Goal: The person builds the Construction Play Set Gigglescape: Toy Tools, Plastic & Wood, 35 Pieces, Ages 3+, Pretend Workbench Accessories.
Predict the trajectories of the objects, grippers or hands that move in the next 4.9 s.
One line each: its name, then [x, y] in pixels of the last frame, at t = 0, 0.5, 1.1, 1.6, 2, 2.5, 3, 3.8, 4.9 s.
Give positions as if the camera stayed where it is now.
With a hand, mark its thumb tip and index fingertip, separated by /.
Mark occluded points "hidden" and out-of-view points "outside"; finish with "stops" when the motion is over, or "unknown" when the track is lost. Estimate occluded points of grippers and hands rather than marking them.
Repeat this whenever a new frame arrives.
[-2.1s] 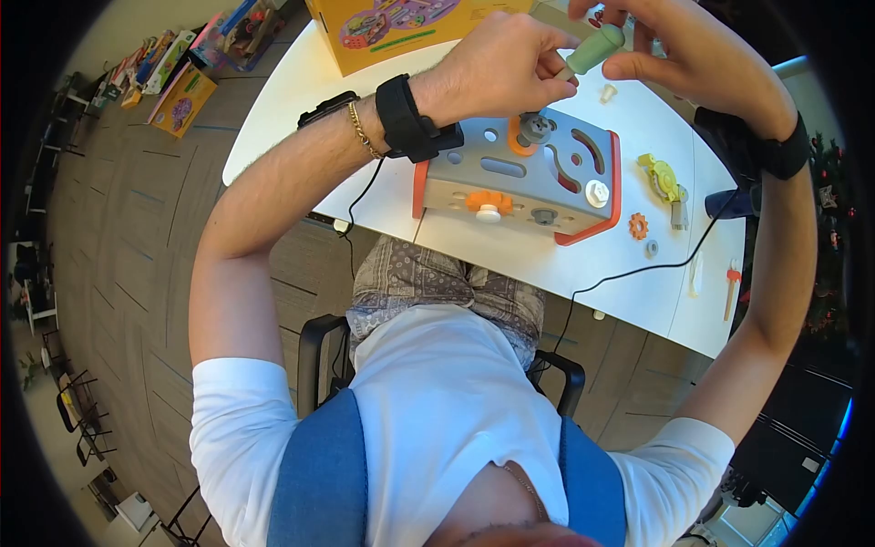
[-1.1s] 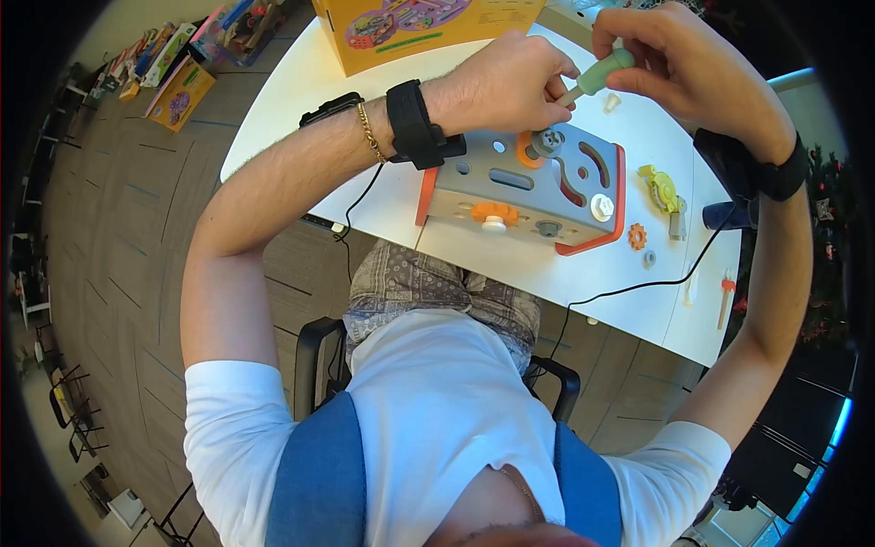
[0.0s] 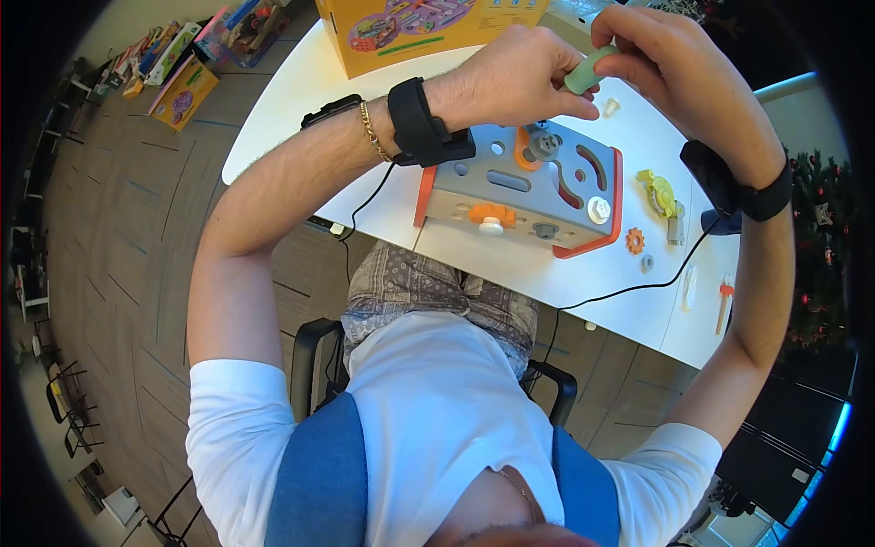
green-handled toy screwdriver: [578, 81] [583, 81] [579, 88] [576, 87] [575, 90] [594, 102] [594, 106] [593, 122] [580, 120]
gray cross-head toy screw: [544, 142] [544, 142] [544, 142] [544, 142] [544, 142] [544, 142] [538, 149] [536, 154] [533, 159]
left hand: [590, 115]/[571, 93] [597, 118]/[581, 94] [568, 117]/[569, 93] [569, 123]/[573, 103] [568, 120]/[564, 101] [575, 136]/[581, 108] [576, 135]/[590, 116] [569, 144]/[581, 125] [562, 153]/[572, 134]
right hand: [603, 70]/[615, 55] [618, 86]/[612, 60] [598, 68]/[617, 53] [567, 80]/[588, 58] [587, 80]/[586, 65] [623, 96]/[600, 79] [589, 113]/[630, 91] [626, 141]/[639, 118] [613, 136]/[623, 101]

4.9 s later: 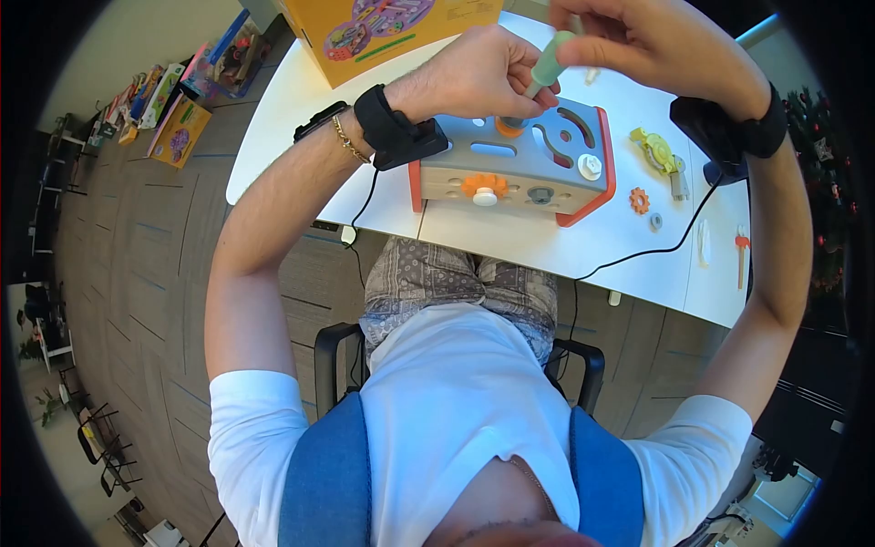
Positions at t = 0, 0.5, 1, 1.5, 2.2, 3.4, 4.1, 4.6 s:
green-handled toy screwdriver: [544, 71] [547, 73] [541, 71] [543, 78] [544, 85] [616, 166] [616, 177] [616, 177]
gray toy nut: [655, 222] [655, 222] [655, 222] [655, 222] [655, 222] hidden [658, 215] [656, 204]
left hand: [538, 111]/[545, 92] [531, 113]/[537, 95] [549, 101]/[556, 78] [546, 108]/[553, 82] [537, 110]/[547, 94] [463, 153]/[422, 87] [446, 132]/[428, 92] [444, 134]/[429, 94]
right hand: [570, 71]/[574, 39] [565, 61]/[572, 37] [558, 64]/[570, 41] [558, 68]/[571, 42] [549, 79]/[557, 53] [616, 171]/[625, 170] [644, 211]/[657, 205] [646, 197]/[657, 194]

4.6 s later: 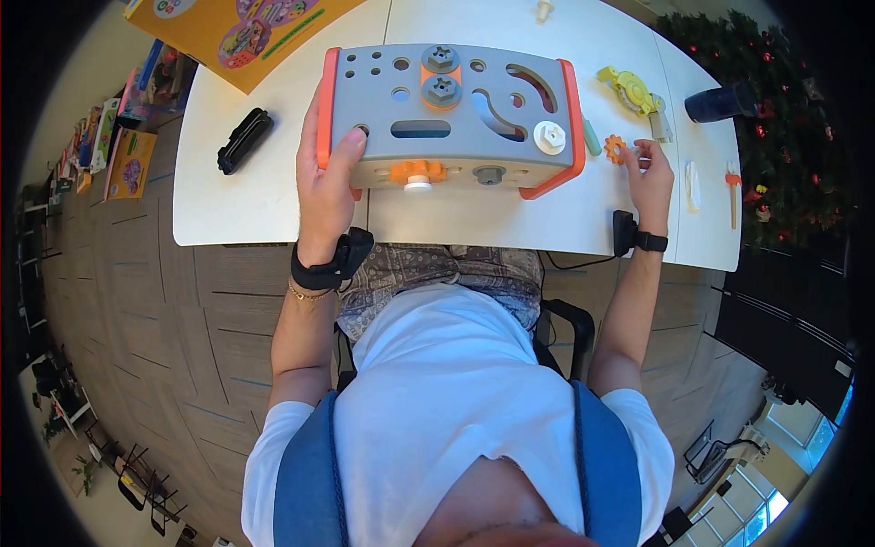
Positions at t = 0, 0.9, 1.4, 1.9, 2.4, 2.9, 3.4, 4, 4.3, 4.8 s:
green-handled toy screwdriver: [589, 134] [589, 134] [589, 134] [589, 134] [589, 134] [589, 134] [580, 104] [555, 3] [561, 78] [661, 131]
toy workbench with orange ends: [448, 118] [449, 120] [448, 136] [462, 128] [440, 126] [413, 64] [427, 67] [420, 61] stops
yellow and gray toy saw: [634, 96] [670, 44] [404, 42] [393, 65] [427, 80] [531, 1] outside outside [525, 1] [524, 15]
gray cross-head toy screw: [440, 89] [454, 90] [460, 91] [465, 92] [450, 66] [435, 41] [451, 42] [441, 41] [435, 38] [435, 36]
gray cross-head toy screw: [440, 57] [446, 61] [453, 61] [459, 62] [449, 40] [439, 19] [440, 18] [435, 16] stops
left hand: [358, 130]/[335, 81] [365, 133]/[331, 86] [379, 131]/[335, 86] [372, 136]/[345, 93] [243, 127]/[317, 121] [297, 97]/[297, 65] [349, 151]/[307, 109] [328, 112]/[303, 72] [326, 105]/[308, 77] [325, 105]/[308, 78]
right hand: [625, 143]/[637, 139] [635, 41]/[634, 10] [333, 87]/[309, 14] [471, 52]/[501, 27] [532, 82]/[535, 82] [530, 125]/[526, 80] [575, 112]/[592, 118] [539, 8]/[552, 14] [549, 85]/[563, 93] [646, 123]/[651, 139]

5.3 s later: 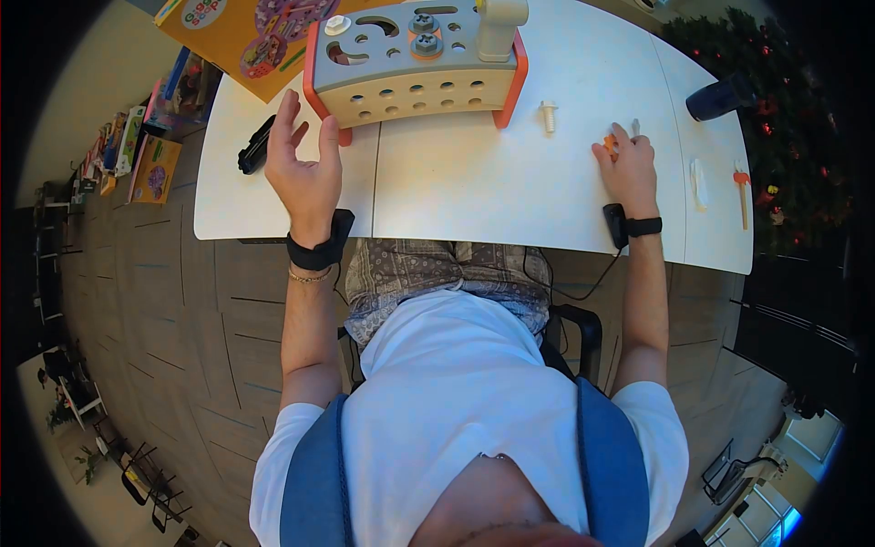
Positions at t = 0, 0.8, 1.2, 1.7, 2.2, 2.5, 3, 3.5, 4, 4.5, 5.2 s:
toy workbench with orange ends: [414, 70] [414, 70] [414, 70] [414, 70] [420, 57] [418, 47] [428, 30] [453, 44] [488, 84] [477, 103] [455, 102]
yellow and gray toy saw: [500, 18] [500, 18] [500, 18] [500, 18] [500, 18] [500, 18] outside outside outside outside outside
orange toy gear: [611, 144] [491, 174] [448, 162] [430, 149] [380, 106] [389, 83] [420, 58] [405, 53] [411, 83] [404, 110] [392, 115]
white toy bolt: [548, 116] [543, 112] [559, 123] [446, 147] [402, 110] [408, 85] [426, 59] [385, 54] [386, 84] [384, 110] [369, 114]
gray toy nut: hidden hidden hidden hidden hidden hidden hidden [520, 118] [526, 55] [445, 109] [441, 118]
gray cross-head toy screw: [427, 44] [427, 44] [427, 44] [427, 44] [427, 44] [427, 44] [443, 2] hidden hidden hidden hidden
gray cross-head toy screw: [422, 23] [422, 23] [422, 23] [422, 23] [422, 23] [422, 23] outside hidden hidden hidden hidden
left hand: [325, 112]/[290, 86] [486, 172]/[483, 153] [435, 160]/[439, 151] [419, 161]/[417, 141] [373, 138]/[356, 65] [369, 115]/[399, 84] [395, 78]/[450, 55] [407, 119]/[394, 33] [430, 167]/[383, 62] [418, 177]/[379, 94] [413, 178]/[364, 97]
right hand: [599, 142]/[618, 131] [542, 99]/[553, 109] [537, 112]/[553, 115] [444, 162]/[456, 131] [386, 119]/[402, 97] [413, 95]/[445, 94] [455, 175]/[453, 180] [519, 104]/[498, 100] [523, 45]/[479, 37] [440, 102]/[437, 95] [432, 99]/[423, 120]

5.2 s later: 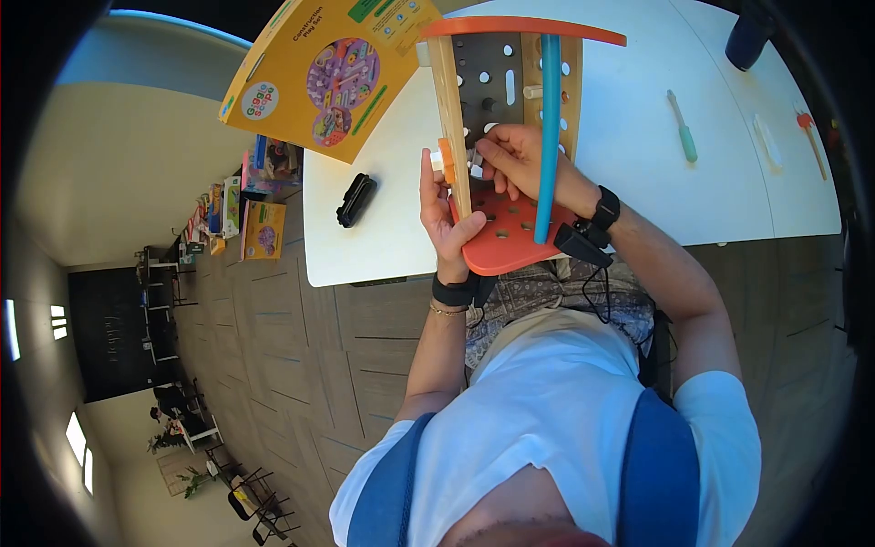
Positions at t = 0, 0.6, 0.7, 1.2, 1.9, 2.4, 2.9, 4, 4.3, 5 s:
toy workbench with orange ends: [509, 130] [500, 134] [498, 133] [502, 132] [518, 133] [512, 130] [517, 126] [488, 99] [494, 80] [499, 85]
yellow and gray toy saw: [422, 52] hidden hidden hidden [415, 53] [386, 41] [504, 22] [357, 85] [373, 58] [380, 67]
orange toy gear: [446, 160] [439, 160] [437, 160] [439, 159] [449, 166] [441, 178] [454, 164] hidden hidden hidden
white toy bolt: [436, 160] [430, 161] [428, 161] [429, 158] [440, 166] [433, 180] [445, 168] hidden hidden hidden
gray cross-head toy screw: hidden hidden hidden hidden hidden hidden [470, 109] [444, 76] [452, 55] [454, 62]
gray cross-head toy screw: hidden hidden hidden hidden hidden hidden [481, 81] [438, 59] [449, 39] [449, 44]
left hand: [481, 210]/[424, 147] [472, 209]/[420, 145] [472, 207]/[420, 144] [474, 209]/[424, 145] [484, 223]/[432, 150] [481, 228]/[411, 169] [441, 173]/[444, 137] [429, 148]/[400, 120] [429, 125]/[400, 96] [434, 134]/[403, 105]
right hand: [479, 136]/[479, 156] [474, 147]/[468, 153] [469, 151]/[471, 162] [475, 123]/[475, 163] [467, 151]/[470, 172] [630, 90]/[573, 106] [609, 138]/[586, 87] [582, 95]/[593, 68] [568, 94]/[570, 75] [580, 97]/[575, 74]

